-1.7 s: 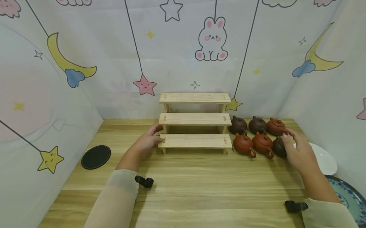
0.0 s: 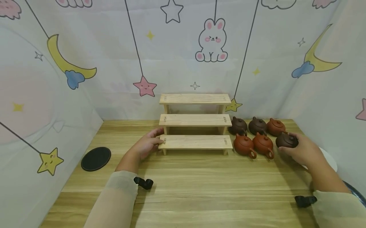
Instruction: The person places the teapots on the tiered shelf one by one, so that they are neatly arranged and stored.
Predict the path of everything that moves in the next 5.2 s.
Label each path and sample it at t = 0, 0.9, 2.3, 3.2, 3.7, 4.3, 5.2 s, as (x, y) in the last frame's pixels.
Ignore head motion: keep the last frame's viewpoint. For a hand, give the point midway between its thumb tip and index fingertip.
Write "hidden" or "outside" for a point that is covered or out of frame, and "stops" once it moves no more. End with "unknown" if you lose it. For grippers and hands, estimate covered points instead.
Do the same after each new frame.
dark brown clay teapot: (287, 141) (237, 124) (182, 93) stops
right hand: (279, 138) (228, 122) (177, 92) (193, 99) (223, 120) (249, 130) (260, 134)

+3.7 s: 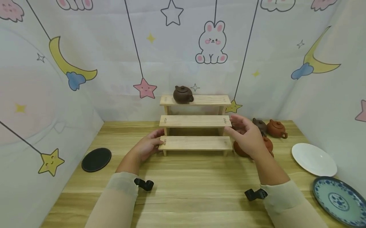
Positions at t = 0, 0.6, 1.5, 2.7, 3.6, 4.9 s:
round red clay teapot: (267, 145) (267, 145) (267, 145) (263, 144) (235, 121) (208, 95)
right hand: (223, 121) (249, 131) (260, 135) (258, 140) (232, 117) (204, 91)

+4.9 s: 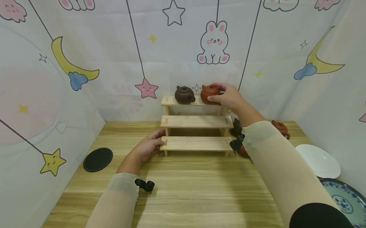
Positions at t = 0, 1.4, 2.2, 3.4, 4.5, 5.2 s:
red clay teapot: (243, 151) (243, 151) (243, 151) (246, 147) (221, 138) (192, 124)
right hand: (206, 92) (236, 113) (245, 133) (240, 142) (218, 135) (189, 120)

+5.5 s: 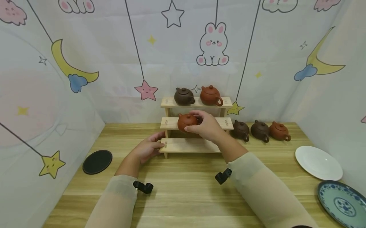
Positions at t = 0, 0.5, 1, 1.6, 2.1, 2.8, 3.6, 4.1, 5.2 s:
squat red clay teapot: (278, 131) (278, 131) (278, 131) (278, 131) (278, 131) (278, 131) (278, 130) (281, 126) (237, 130)
right hand: (184, 119) (180, 116) (182, 115) (216, 121) (256, 118) (277, 121) (273, 126) (279, 122) (232, 126)

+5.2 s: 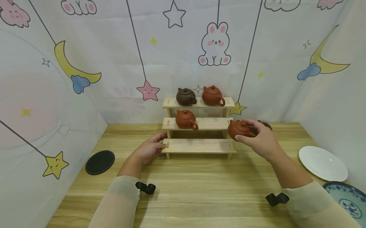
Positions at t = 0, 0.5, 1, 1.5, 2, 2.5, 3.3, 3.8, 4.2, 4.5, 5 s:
squat red clay teapot: (240, 130) (224, 126) (214, 119) stops
dark brown clay teapot: (265, 127) (265, 127) (265, 127) (265, 127) (265, 127) (265, 127) (265, 127) (263, 130) (263, 130) (265, 131) (266, 135)
right hand: (235, 126) (218, 122) (210, 116) (206, 116) (215, 117) (243, 123) (261, 124) (259, 125) (258, 126) (260, 126) (260, 130)

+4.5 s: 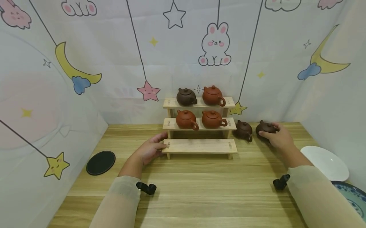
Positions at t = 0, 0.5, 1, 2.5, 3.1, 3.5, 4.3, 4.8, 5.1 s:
dark brown clay teapot: (265, 130) (266, 135) (248, 144) (187, 142) stops
right hand: (261, 126) (260, 130) (242, 140) (182, 139) (184, 140) (201, 143) (242, 132) (244, 127) (241, 127)

